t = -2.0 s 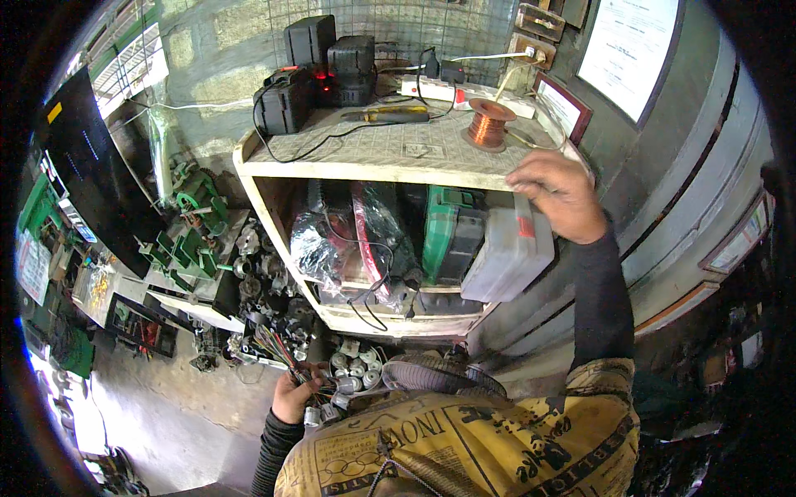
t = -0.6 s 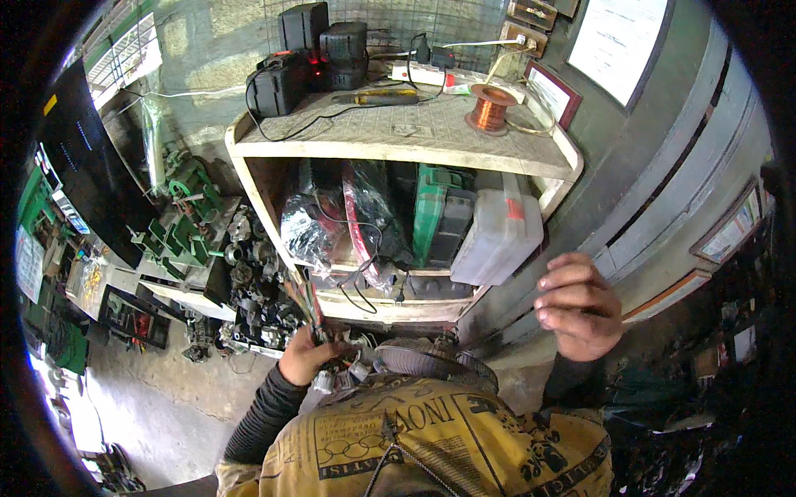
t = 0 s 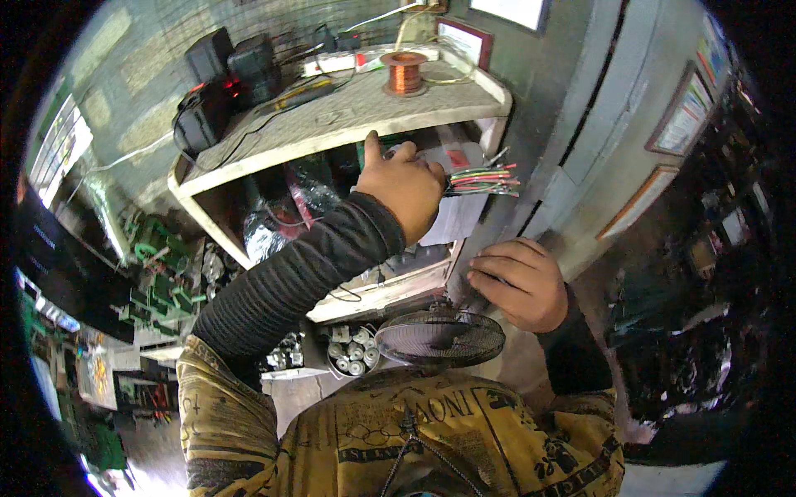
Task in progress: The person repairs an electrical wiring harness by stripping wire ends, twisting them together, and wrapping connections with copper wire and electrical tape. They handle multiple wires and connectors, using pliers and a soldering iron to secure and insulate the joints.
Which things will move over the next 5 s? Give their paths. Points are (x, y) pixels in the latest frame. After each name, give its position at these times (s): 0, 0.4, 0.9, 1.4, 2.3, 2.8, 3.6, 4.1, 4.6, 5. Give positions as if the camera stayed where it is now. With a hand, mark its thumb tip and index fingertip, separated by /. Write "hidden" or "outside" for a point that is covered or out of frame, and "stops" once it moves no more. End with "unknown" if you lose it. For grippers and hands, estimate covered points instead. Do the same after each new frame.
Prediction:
bundle of colored wires with gray connectors: (445, 185) (466, 207) (461, 205) (404, 171) (426, 203) (445, 202) (452, 203) (447, 189) (439, 173) (439, 181)
left hand: (421, 196)/(419, 180) (440, 203)/(436, 193) (440, 204)/(428, 200) (405, 185)/(391, 166) (420, 201)/(412, 194) (438, 209)/(422, 192) (449, 217)/(431, 175) (447, 206)/(429, 177) (451, 185)/(424, 174) (454, 188)/(427, 181)
right hand: (489, 294)/(476, 276) (489, 266)/(482, 250) (473, 129)/(468, 130) (445, 140)/(450, 141) (437, 218)/(433, 202) (439, 138)/(439, 138) (431, 142)/(429, 141) (464, 128)/(457, 130) (471, 153)/(471, 149) (462, 152)/(469, 147)

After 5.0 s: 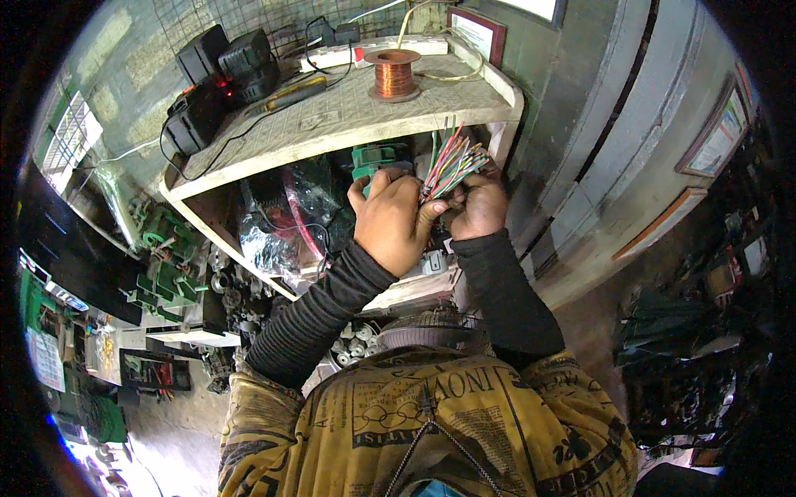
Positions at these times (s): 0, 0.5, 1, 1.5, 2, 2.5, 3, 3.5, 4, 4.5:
bundle of colored wires with gray connectors: (429, 196) (417, 179) (425, 182) (417, 203) (422, 199) (420, 193) (417, 193) (432, 194) (392, 192) (389, 203)
left hand: (444, 206)/(417, 195) (429, 182)/(408, 182) (435, 188)/(419, 179) (413, 233)/(410, 211) (430, 216)/(411, 197) (422, 207)/(403, 199) (423, 201)/(410, 198) (411, 218)/(410, 197) (400, 195)/(391, 195) (398, 214)/(380, 204)
right hand: (462, 161)/(470, 156) (462, 190)/(470, 184) (438, 213)/(437, 204) (429, 228)/(433, 220) (431, 207)/(430, 198) (453, 221)/(448, 212) (446, 226)/(450, 225) (443, 232)/(430, 214) (461, 176)/(456, 158) (375, 86)/(380, 44)

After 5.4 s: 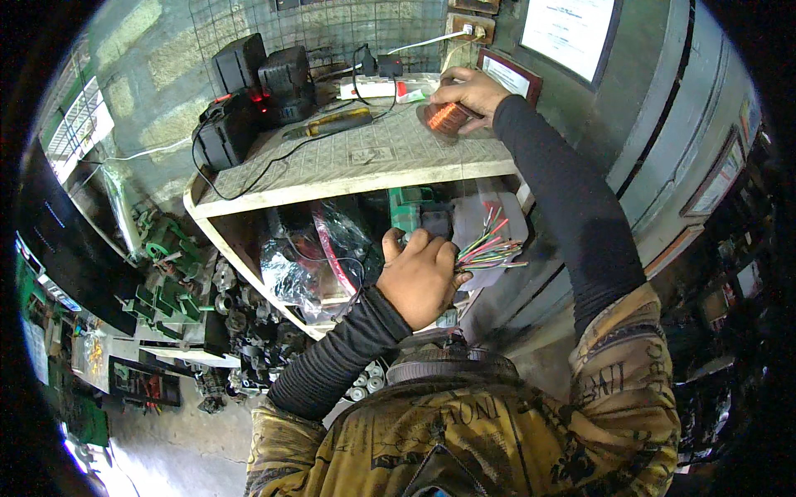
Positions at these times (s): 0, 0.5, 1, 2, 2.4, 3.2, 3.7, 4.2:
bundle of colored wires with gray connectors: (460, 262) (464, 303) (459, 294) (449, 275) (466, 283) (476, 336) (469, 320) (460, 301)
spool of copper wire: (448, 116) (495, 129) (454, 238) (592, 287) (570, 310) (433, 232) (447, 304) (544, 293)
left hand: (461, 280)/(446, 253) (445, 313)/(443, 294) (454, 279)/(457, 263) (457, 276)/(453, 275) (473, 282)/(476, 284) (459, 350)/(451, 339) (433, 301)/(438, 284) (469, 301)/(466, 296)
right hand: (429, 98)/(439, 81) (515, 100)/(494, 100) (497, 196)/(458, 197) (625, 288)/(595, 265) (604, 301)/(577, 290) (444, 193)/(436, 205) (483, 274)/(455, 254) (579, 291)/(551, 279)

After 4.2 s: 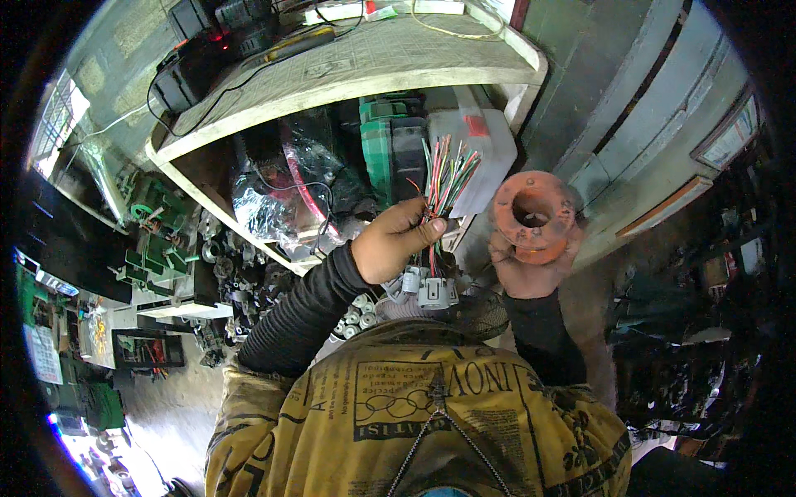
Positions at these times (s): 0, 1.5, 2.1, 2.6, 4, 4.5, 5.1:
bundle of colored wires with gray connectors: (434, 224) (374, 142) (381, 134) (301, 208) (341, 208) (337, 194) (372, 187)
spool of copper wire: (535, 220) (370, 43) (378, 32) (417, 3) (380, 28) stops
pliers with yellow and black handles: (292, 47) (292, 47) (292, 47) (292, 47) (276, 67) outside (435, 231)
left hand: (442, 223)/(443, 219) (366, 132)/(388, 135) (366, 127)/(388, 123) (283, 211)/(300, 195) (339, 206)/(347, 216) (326, 187)/(339, 172) (373, 182)/(365, 189)
right hand: (576, 220)/(542, 203) (376, 15)/(388, 13) (360, 12)/(346, 16) outside (287, 69)/(291, 52) (279, 35)/(293, 8) (448, 270)/(429, 254)

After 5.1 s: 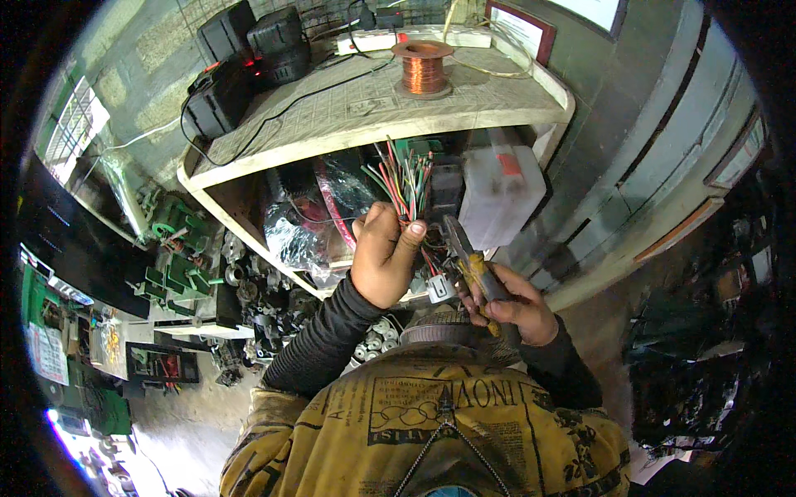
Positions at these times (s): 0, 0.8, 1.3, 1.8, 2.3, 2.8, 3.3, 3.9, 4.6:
bundle of colored wires with gray connectors: (417, 227) (406, 248) (374, 258) (319, 297) (370, 369) (477, 441) (434, 487) outside outside
pliers with yellow and black handles: (476, 270) (472, 270) (455, 267) (325, 97) (339, 106) stops
left hand: (419, 223)/(409, 228) (414, 246)/(405, 231) (380, 252)/(371, 243) (317, 295)/(322, 283) (374, 370)/(378, 359) (482, 463)/(495, 416) (450, 496)/(439, 471) outside outside/(335, 484)
right hand: (491, 308)/(471, 292) (491, 288)/(474, 290) (473, 292)/(450, 286) (341, 125)/(352, 100) (361, 290)/(327, 277) (474, 430)/(452, 430) (414, 481)/(411, 477) outside outside

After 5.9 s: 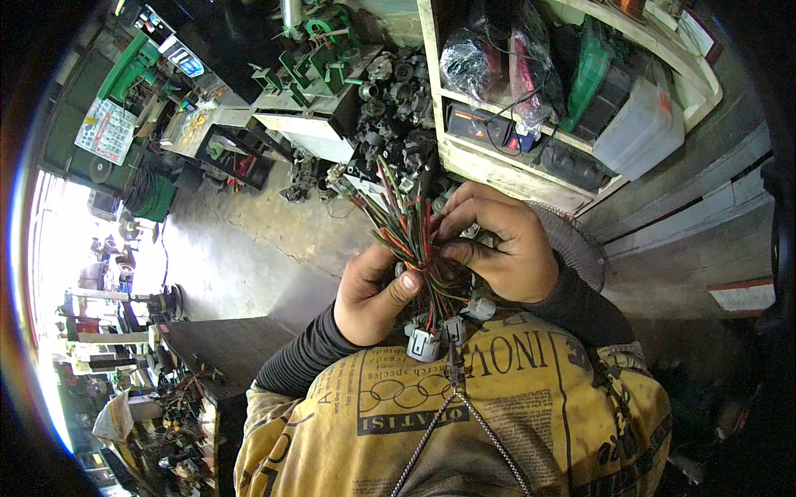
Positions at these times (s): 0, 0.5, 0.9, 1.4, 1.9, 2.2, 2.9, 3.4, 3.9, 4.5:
bundle of colored wires with gray connectors: (424, 267) (425, 253) (432, 251) (430, 253) (410, 248) (386, 251) (339, 262) (328, 264) (318, 259) (324, 270)
left hand: (416, 278)/(431, 237) (418, 254)/(424, 218) (430, 260)/(425, 223) (426, 259)/(423, 223) (403, 256)/(415, 221) (375, 255)/(394, 224) (328, 265)/(349, 238) (312, 267)/(338, 239) (309, 262)/(334, 235) (317, 274)/(336, 241)
right hand: (438, 255)/(445, 234) (439, 245)/(442, 227) (448, 246)/(455, 235) (453, 254)/(445, 237) (440, 258)/(428, 242) (412, 260)/(394, 239) (361, 265)/(349, 253) (358, 262)/(341, 248) (347, 267)/(330, 251) (351, 275)/(335, 263)

